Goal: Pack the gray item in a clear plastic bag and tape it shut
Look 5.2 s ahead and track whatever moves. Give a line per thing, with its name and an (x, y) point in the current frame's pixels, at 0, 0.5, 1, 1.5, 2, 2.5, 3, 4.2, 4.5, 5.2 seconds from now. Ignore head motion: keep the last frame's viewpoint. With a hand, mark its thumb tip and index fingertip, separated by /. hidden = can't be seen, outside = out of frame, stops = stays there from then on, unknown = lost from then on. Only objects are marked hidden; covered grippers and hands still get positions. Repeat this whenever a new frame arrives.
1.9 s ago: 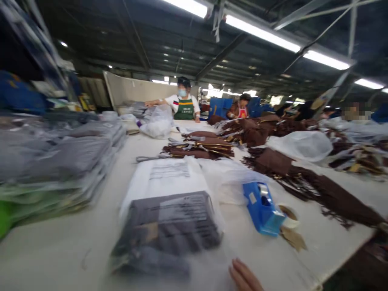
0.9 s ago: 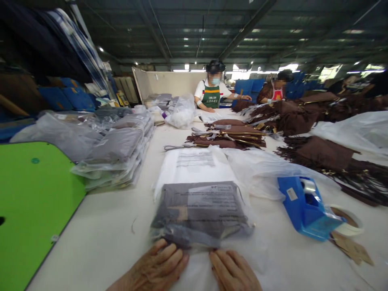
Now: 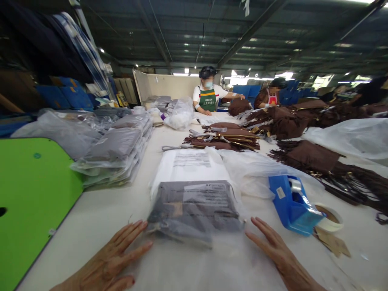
clear plastic bag with gray item: (195, 217) (198, 215) (199, 216) (200, 214) (201, 217) (199, 219) (199, 219) (192, 213) (186, 212) (186, 208)
left hand: (133, 272)/(150, 245) (133, 246)/(152, 232) (138, 246)/(155, 229) (147, 226)/(151, 233) (147, 220)/(152, 222) (153, 211)/(151, 215) (152, 207)/(149, 214) (185, 204)/(189, 189) (207, 209)/(212, 191) (206, 209)/(211, 194)
right hand: (262, 252)/(247, 234) (262, 257)/(244, 239) (262, 257)/(245, 239) (255, 246)/(248, 237) (249, 230)/(250, 242) (245, 230)/(250, 238) (248, 223)/(250, 234) (245, 222)/(244, 230) (246, 222)/(246, 230) (322, 197)/(319, 212)

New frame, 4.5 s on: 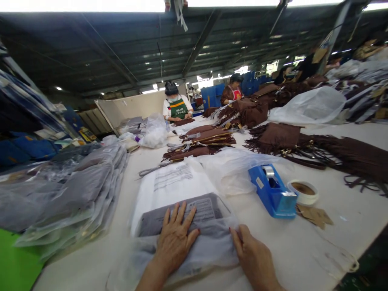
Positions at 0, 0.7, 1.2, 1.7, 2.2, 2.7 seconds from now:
strip of clear tape: hidden hidden (300, 206) (299, 214) (221, 218) (217, 207)
right hand: (234, 230)/(238, 238) (289, 179)/(292, 194) (308, 204)/(301, 207) (300, 219)/(301, 226) (225, 229)/(230, 236) (218, 212)/(223, 207)

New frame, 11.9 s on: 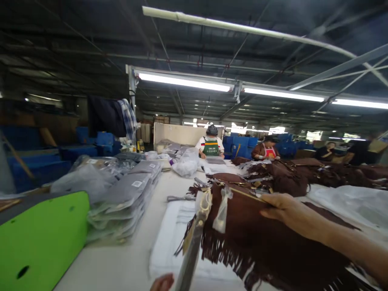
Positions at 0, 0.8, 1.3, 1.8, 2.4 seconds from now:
brown fringed zipper pouch: (261, 238) outside outside outside (219, 245)
right hand: (261, 210)/(263, 216) outside outside outside (228, 225)/(229, 229)

